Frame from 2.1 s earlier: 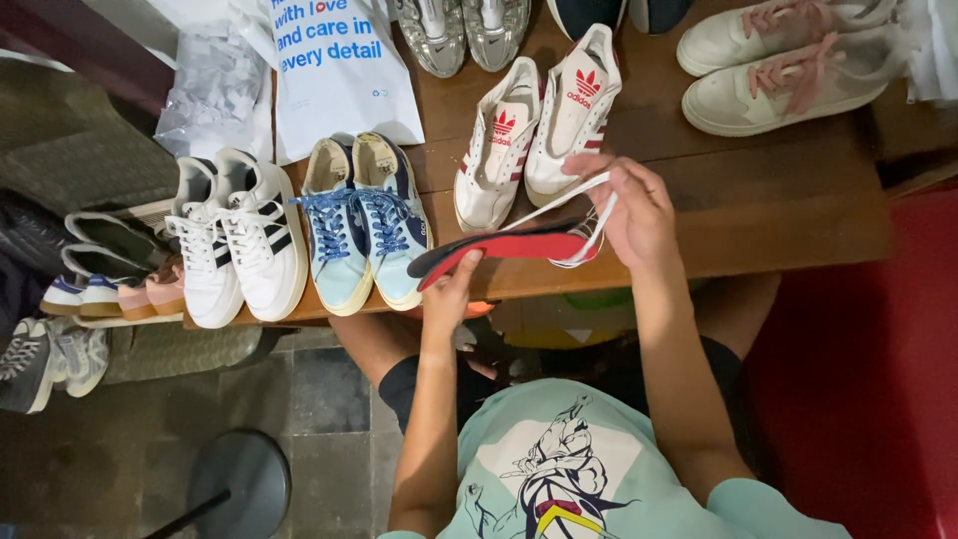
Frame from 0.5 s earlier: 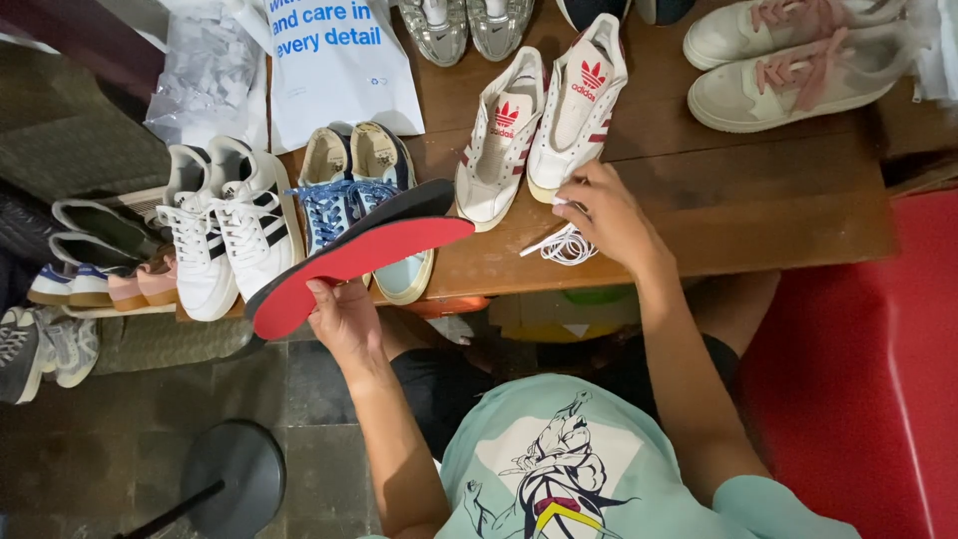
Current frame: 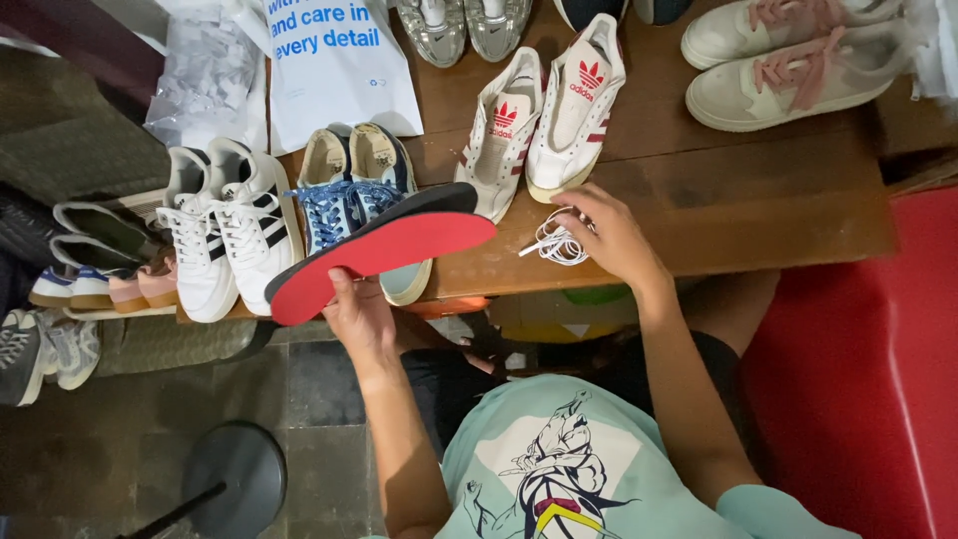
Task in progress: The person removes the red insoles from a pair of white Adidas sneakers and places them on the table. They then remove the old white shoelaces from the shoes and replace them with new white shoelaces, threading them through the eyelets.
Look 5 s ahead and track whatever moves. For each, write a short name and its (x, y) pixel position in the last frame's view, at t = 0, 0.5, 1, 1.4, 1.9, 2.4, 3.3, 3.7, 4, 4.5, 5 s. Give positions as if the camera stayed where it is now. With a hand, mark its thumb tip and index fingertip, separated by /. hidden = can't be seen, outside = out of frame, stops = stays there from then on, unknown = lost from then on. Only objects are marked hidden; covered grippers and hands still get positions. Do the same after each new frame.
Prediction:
red insole: (382, 252) (457, 259) (474, 260) (494, 246) (532, 234) (589, 214) (685, 176) stops
red insole: (374, 223) (450, 227) (462, 245) (471, 259) (510, 241) (541, 215) (656, 194) stops
white Adidas sneaker with red stripes: (498, 139) (498, 139) (498, 139) (498, 139) (498, 139) (498, 139) (498, 139) (498, 139) (498, 139) (506, 134) (500, 163)
white shoelace: (560, 241) (560, 241) (560, 241) (560, 241) (560, 241) (560, 241) (560, 241) (601, 221) (617, 216) (599, 222) (599, 222)
white shoelace: (564, 246) (564, 246) (564, 246) (564, 246) (564, 246) (564, 246) (564, 246) (604, 224) (620, 219) (602, 225) (602, 225)
left hand: (328, 272)/(315, 251) (427, 248)/(418, 236) (464, 263)/(467, 238) (465, 252)/(507, 236) (511, 243)/(519, 223) (531, 234)/(528, 220) (509, 237)/(502, 218) (598, 255)/(574, 214) (621, 245)/(610, 201) (522, 213)/(466, 150) (514, 231)/(458, 177)
right hand: (558, 220)/(551, 204) (521, 253)/(510, 227) (494, 281)/(493, 251) (503, 266)/(506, 225) (532, 255)/(543, 226) (589, 235)/(600, 212) (686, 181)/(703, 164) stops

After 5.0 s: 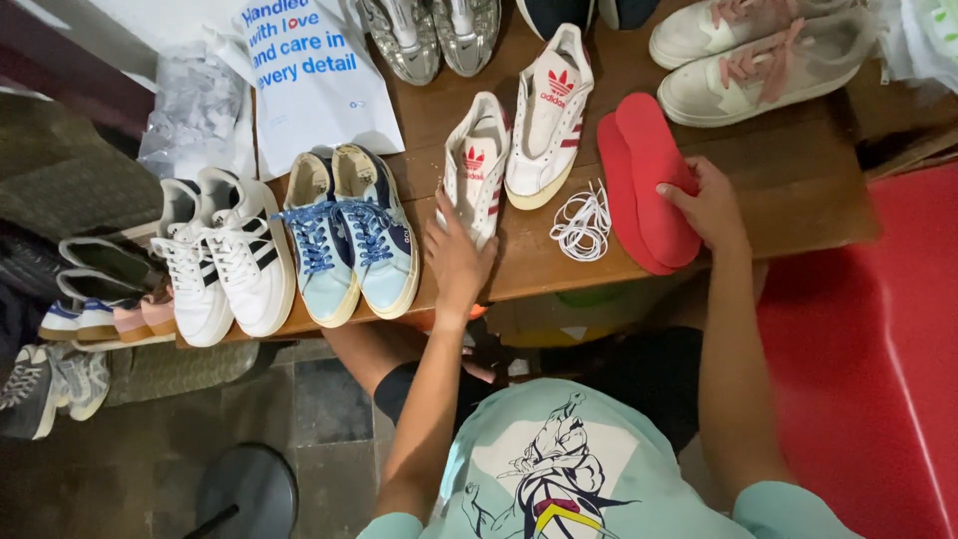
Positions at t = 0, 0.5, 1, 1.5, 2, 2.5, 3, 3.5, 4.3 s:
red insole: (657, 180) (658, 180) (658, 181) (656, 182) (654, 178) (654, 176) (690, 96) (466, 94) (460, 145)
white Adidas sneaker with red stripes: (474, 177) (471, 214) (472, 220) stops
left hand: (493, 241)/(435, 193) (479, 241)/(432, 201) (478, 187)/(475, 176) (486, 180)/(489, 174) (479, 206)/(468, 186) (470, 214)/(463, 218) (476, 215)/(484, 199) stops
right hand: (662, 185)/(674, 166) (662, 185)/(675, 168) (663, 190)/(674, 169) (657, 193)/(669, 172) (656, 188)/(666, 169) (654, 182)/(669, 166) (681, 134)/(696, 117) (474, 119)/(464, 90) (475, 175)/(483, 162)

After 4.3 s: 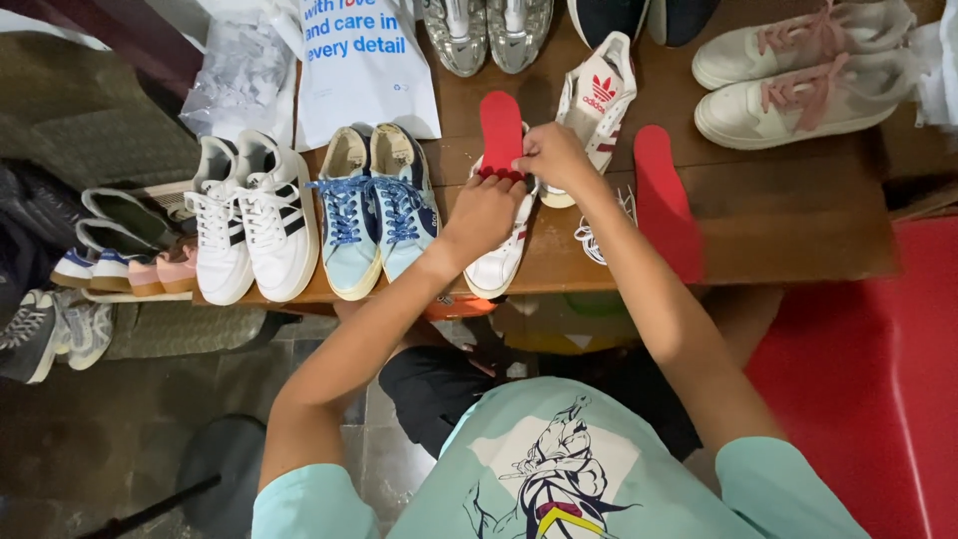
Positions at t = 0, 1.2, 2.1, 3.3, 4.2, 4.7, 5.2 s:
red insole: (501, 138) (518, 116) (505, 79) stops
red insole: (666, 202) (665, 173) (670, 181) (694, 164) stops
white Adidas sneaker with red stripes: (500, 213) (510, 193) (501, 157) (498, 164) stops
white shoelace: (594, 237) (594, 237) (594, 237) (615, 219) (570, 164) (484, 169) (422, 177)
left hand: (509, 206)/(518, 191) (529, 254)/(479, 202) (521, 219)/(471, 167) (526, 206)/(467, 162) (525, 134)/(543, 127) (296, 138)/(316, 127) (73, 185)/(79, 166)
right hand: (513, 168)/(522, 156) (660, 234)/(659, 217) (646, 250)/(678, 218) (645, 175)/(646, 170) (554, 161)/(554, 171) (615, 189)/(614, 198) (636, 177)/(630, 190)

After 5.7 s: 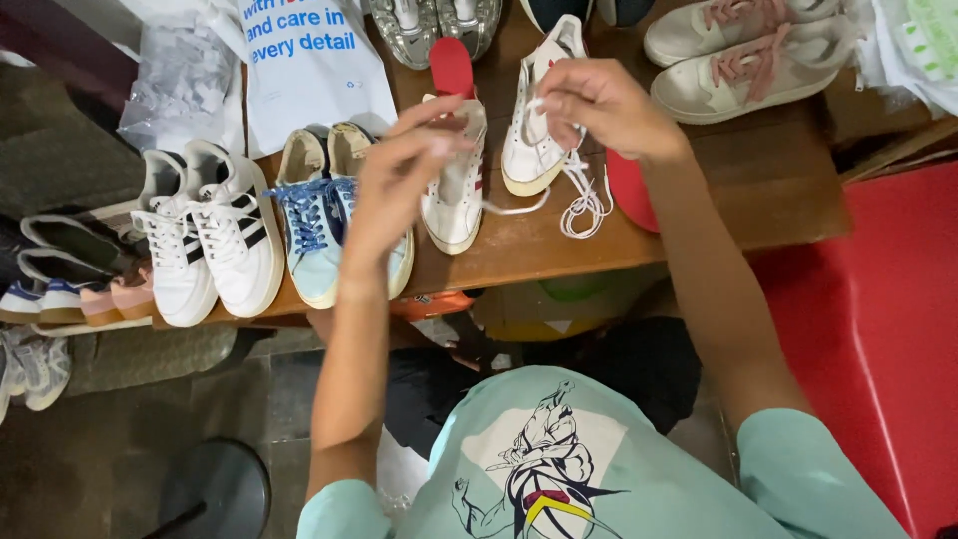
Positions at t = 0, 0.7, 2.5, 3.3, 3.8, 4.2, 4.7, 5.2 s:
white shoelace: (524, 202) (505, 161) (318, 134) (540, 233) (515, 214) (516, 215) (519, 214) (524, 206)
left hand: (451, 143)/(473, 141) (468, 148)/(479, 168) (0, 198)/(2, 230) (487, 124)/(502, 127) (495, 132)/(497, 117) (502, 146)/(506, 132) (514, 148)/(521, 137) (533, 189)/(540, 189)
right hand: (547, 99)/(535, 107) (546, 165)/(544, 181) (666, 102)/(656, 105) (587, 109)/(576, 116) (502, 153)/(505, 141) (513, 147)/(517, 140) (522, 138)/(513, 116) (576, 119)/(547, 135)

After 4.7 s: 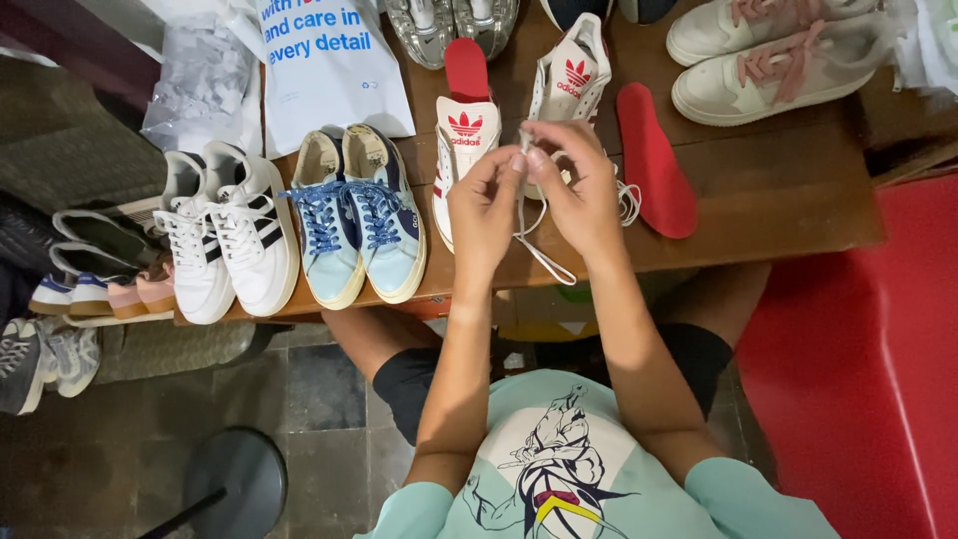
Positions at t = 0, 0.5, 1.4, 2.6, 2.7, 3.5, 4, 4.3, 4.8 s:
white shoelace: (528, 225) (534, 215) (626, 212) (580, 190) (581, 193) (584, 219) (541, 218) (520, 198) (520, 189)
left hand: (524, 158)/(532, 146) (543, 199)/(551, 198) (381, 229)/(392, 251) (339, 197)/(323, 183) (346, 204)/(333, 189) (420, 190)/(415, 173) (488, 185)/(497, 173) (487, 183)/(497, 164) (504, 179)/(477, 136)
right hand: (532, 148)/(524, 125) (589, 128)/(559, 144) (929, 178)/(915, 171) (900, 173)/(883, 168) (898, 174)/(885, 167) (816, 124)/(775, 137) (551, 170)/(542, 180) (526, 177)/(515, 177) (523, 175)/(509, 166)

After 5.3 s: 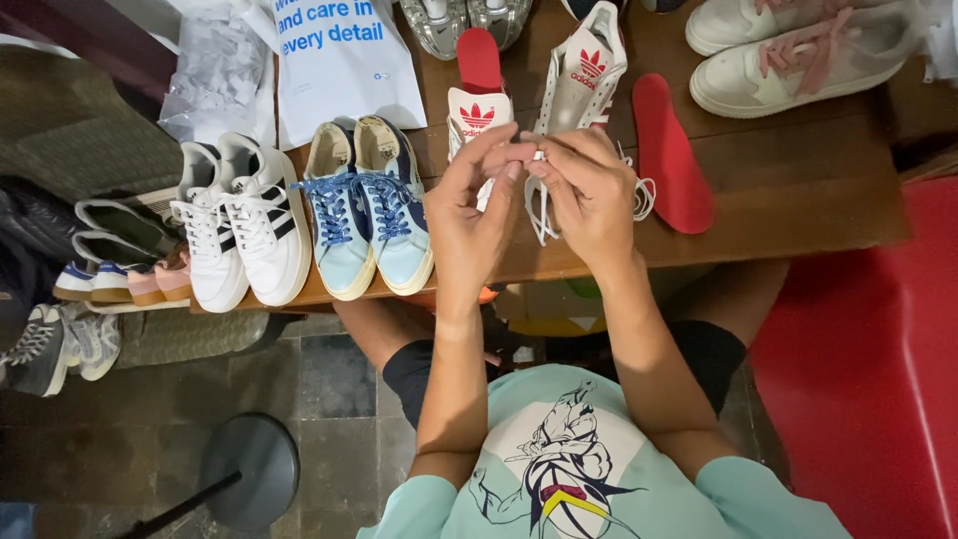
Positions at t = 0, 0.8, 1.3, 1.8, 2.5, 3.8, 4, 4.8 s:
white shoelace: (539, 202) (586, 180) (609, 150) (593, 147) (553, 179) (508, 164) (512, 179) (573, 160)
left hand: (517, 163)/(514, 125) (552, 194)/(535, 234) (494, 173)/(496, 198) (470, 167)/(473, 164) (503, 160)/(507, 135) (478, 163)/(483, 118) (485, 163)/(481, 112) (549, 167)/(565, 199)
right hand: (536, 154)/(524, 140) (706, 96)/(671, 100) (766, 109)/(745, 112) (747, 109)/(734, 109) (589, 156)/(582, 169) (512, 166)/(508, 141) (520, 160)/(508, 138) (594, 128)/(584, 121)

